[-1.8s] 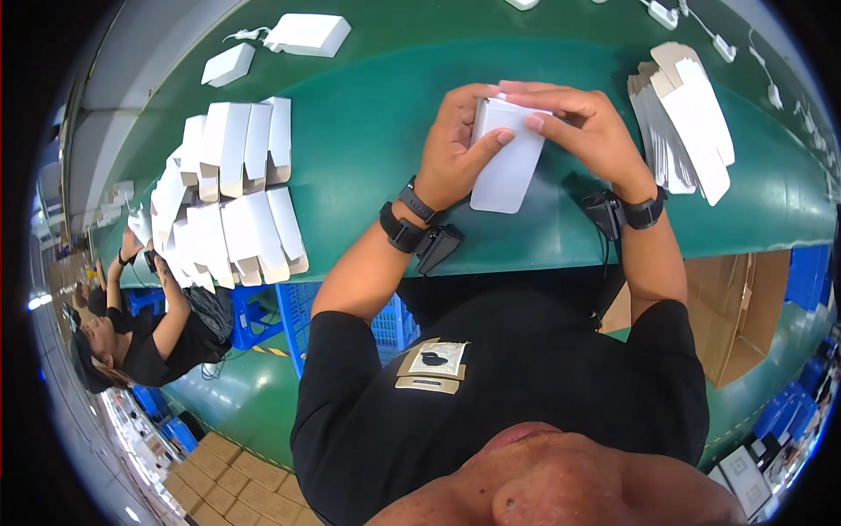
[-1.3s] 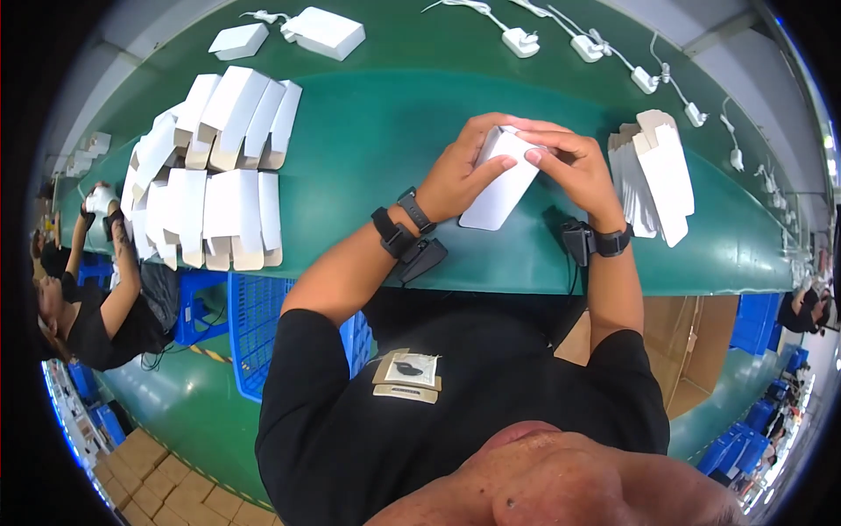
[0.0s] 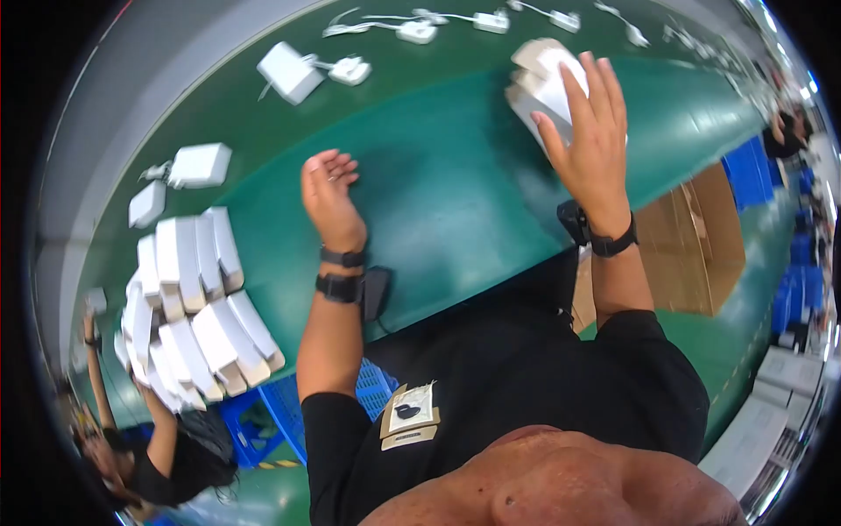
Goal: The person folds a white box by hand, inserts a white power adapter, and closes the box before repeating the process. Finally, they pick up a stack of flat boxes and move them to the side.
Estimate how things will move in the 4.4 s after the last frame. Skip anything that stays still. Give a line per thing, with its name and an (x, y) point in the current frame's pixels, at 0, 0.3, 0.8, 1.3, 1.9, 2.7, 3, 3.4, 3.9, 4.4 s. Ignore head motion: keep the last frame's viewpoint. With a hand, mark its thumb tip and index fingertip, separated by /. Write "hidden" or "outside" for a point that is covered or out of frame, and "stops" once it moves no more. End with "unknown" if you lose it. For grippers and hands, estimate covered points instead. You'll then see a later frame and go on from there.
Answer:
white cardboard box: (559, 85) (612, 72) (566, 52) (516, 152) (547, 159) (548, 170) (552, 165) (567, 158) (574, 174) (450, 85)
left hand: (313, 161)/(336, 153) (406, 139)/(429, 137) (553, 144)/(520, 91) (525, 178)/(495, 135) (560, 147)/(497, 95) (530, 143)/(483, 103) (536, 152)/(490, 103) (541, 151)/(513, 105) (540, 164)/(528, 134) (456, 175)/(458, 164)
right hand: (532, 106)/(543, 82) (631, 110)/(639, 114) (627, 104)/(634, 95) (589, 119)/(584, 107) (594, 132)/(580, 120) (568, 128)/(553, 121) (560, 125)/(547, 118) (578, 120)/(564, 115) (578, 148)/(559, 135) (486, 61)/(483, 61)

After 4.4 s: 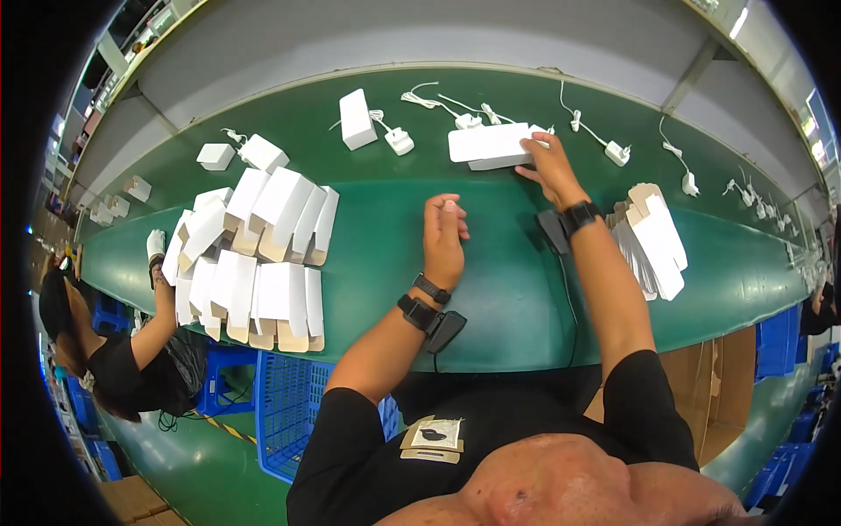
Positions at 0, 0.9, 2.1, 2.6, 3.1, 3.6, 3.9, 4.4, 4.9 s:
white cardboard box: (493, 145) (538, 108) stops
white cardboard box: (660, 239) (685, 208) (704, 255) (627, 221) (625, 227) (620, 228) (616, 230) (615, 236) (602, 230)
left hand: (450, 203)/(459, 199) (521, 174)/(526, 195) (694, 242)/(657, 161) (597, 180)/(576, 160) (609, 200)/(585, 160) (602, 201)/(584, 164) (594, 203)/(585, 174) (589, 206)/(583, 178) (574, 196)/(570, 174)
right hand: (527, 137)/(529, 138) (677, 235)/(687, 218) (708, 233)/(698, 212) (647, 188)/(636, 183) (629, 195)/(619, 185) (620, 196)/(611, 187) (618, 200)/(608, 190) (624, 201)/(606, 190) (613, 202)/(601, 189)

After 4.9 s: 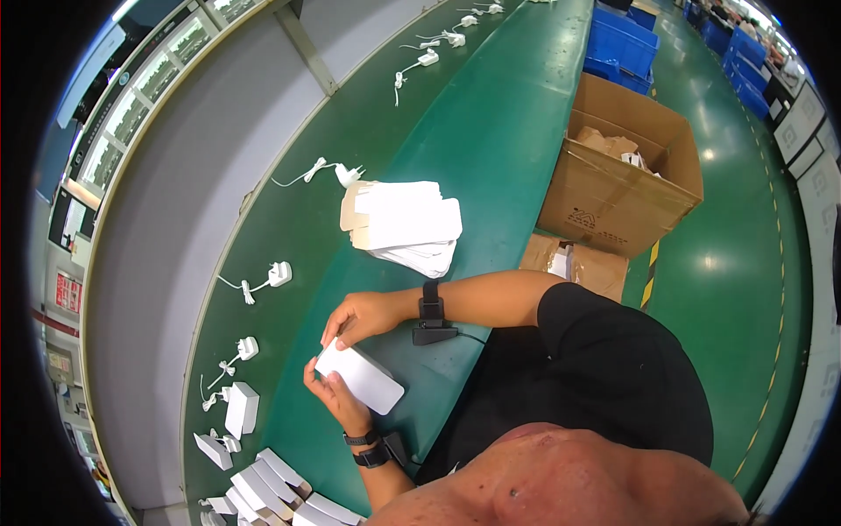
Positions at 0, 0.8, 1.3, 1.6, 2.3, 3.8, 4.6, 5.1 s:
white cardboard box: (360, 376) (294, 353) (260, 336) (244, 384) stops
white cardboard box: (401, 217) (401, 217) (401, 217) (401, 217) (400, 197) (344, 372) (369, 372) (371, 372)
left hand: (330, 374)/(316, 359) (306, 415)/(304, 399) (305, 381)/(315, 363) (304, 376)/(318, 362) (313, 355)/(327, 346) (326, 405)/(335, 355) (338, 374)/(325, 354) (334, 367)/(311, 349)
right hand: (343, 348)/(331, 347) (311, 327)/(316, 314) (269, 328)/(287, 324) (316, 343)/(308, 329) (432, 218)/(431, 197) (340, 377)/(331, 354) (344, 359)/(333, 353) (337, 355)/(332, 349)

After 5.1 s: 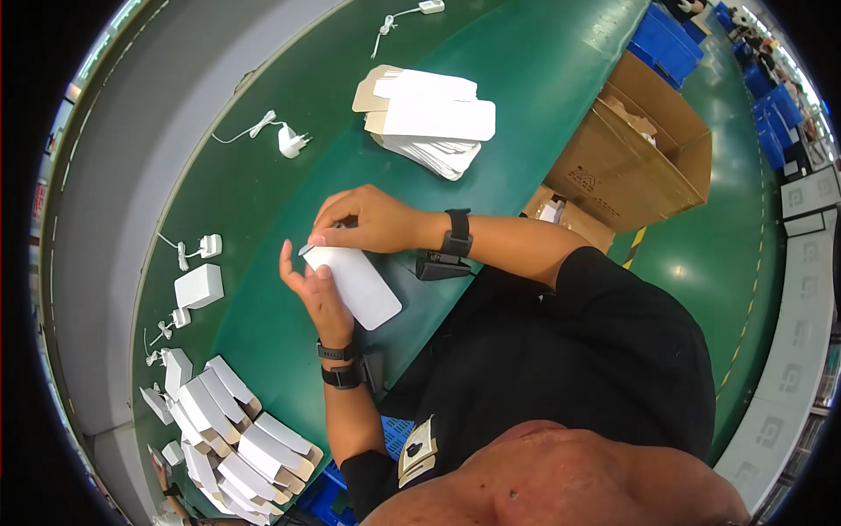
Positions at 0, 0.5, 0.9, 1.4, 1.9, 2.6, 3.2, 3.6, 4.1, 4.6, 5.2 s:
white cardboard box: (351, 283) (358, 284) (342, 311) (340, 268) (225, 227) (195, 300) stops
white cardboard box: (427, 112) (427, 112) (427, 112) (427, 112) (427, 112) (421, 129) (423, 173) (288, 301) (325, 313) (318, 294) (325, 292)
left hand: (318, 267)/(289, 244) (341, 274)/(297, 250) (335, 295)/(316, 269) (294, 264)/(293, 240) (263, 283)/(277, 256) (284, 302)/(305, 293) (325, 326)/(337, 318) (310, 329)/(288, 293) (301, 329)/(315, 277) (298, 292)/(273, 265) (300, 278)/(274, 265)
right hand: (327, 249)/(319, 242) (336, 243)/(329, 239) (335, 272)/(327, 271) (330, 233)/(310, 220) (240, 201)/(240, 183) (440, 176)/(429, 148) (451, 209)/(440, 189) (331, 336)/(312, 327) (309, 286)/(301, 263) (296, 246)/(291, 247) (304, 254)/(297, 253)

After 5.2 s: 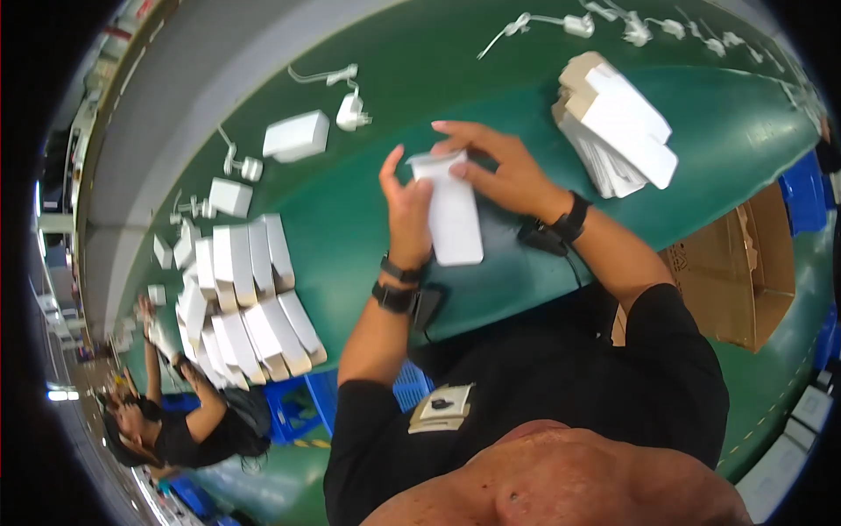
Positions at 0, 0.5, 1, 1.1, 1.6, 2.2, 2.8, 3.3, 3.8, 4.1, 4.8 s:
white cardboard box: (448, 208) (459, 211) (462, 216) (460, 214) (427, 191) (337, 186) stops
white cardboard box: (623, 121) (623, 121) (623, 121) (623, 121) (623, 121) (623, 121) (616, 132) (546, 117) (455, 248) (471, 271) (463, 271)
left hand: (428, 180)/(401, 153) (454, 197)/(416, 158) (450, 197)/(429, 159) (450, 195)/(432, 162) (383, 208)/(378, 188) (411, 247)/(440, 252) (417, 240)/(445, 248) (425, 259)/(440, 234) (427, 277)/(436, 213) (453, 300)/(473, 235) (454, 255)/(430, 205)
right hand: (456, 161)/(445, 156) (463, 161)/(454, 158) (466, 170)/(453, 164) (467, 173)/(453, 166) (455, 155)/(449, 145) (468, 180)/(471, 162) (607, 182)/(610, 156) (556, 188)/(552, 168) (445, 277)/(443, 263) (473, 259)/(476, 237) (486, 228)/(477, 210)

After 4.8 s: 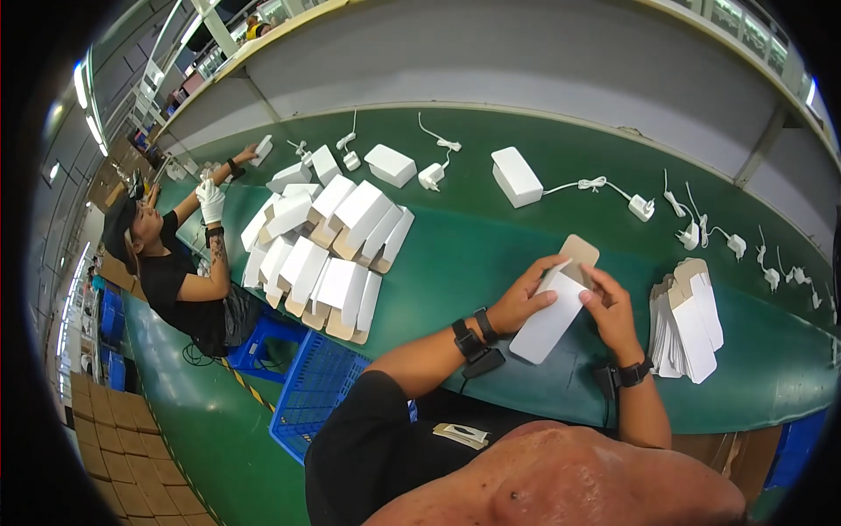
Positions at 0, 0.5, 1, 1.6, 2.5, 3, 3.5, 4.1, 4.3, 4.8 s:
white cardboard box: (553, 305) (568, 290) (580, 278) (581, 267) (652, 189) stops
white cardboard box: (696, 320) (696, 320) (696, 320) (696, 320) (691, 234) (678, 218) (676, 228) (574, 187) (540, 207) (563, 251)
left hand: (556, 291)/(560, 251) (565, 263)/(559, 228) (582, 271)/(575, 224) (576, 245)/(578, 223) (567, 207)/(586, 234) (574, 219)/(590, 248) (589, 231)/(601, 256) (615, 274)/(619, 227) (611, 278)/(611, 228) (607, 292)/(612, 269)
right hand: (585, 288)/(586, 274) (598, 264)/(599, 246) (601, 254)/(595, 246) (594, 252)/(591, 237) (708, 266)/(731, 258) (711, 280)/(712, 282) (711, 290)/(710, 292) (672, 274)/(681, 264) (607, 289)/(618, 271) (646, 288)/(655, 270)

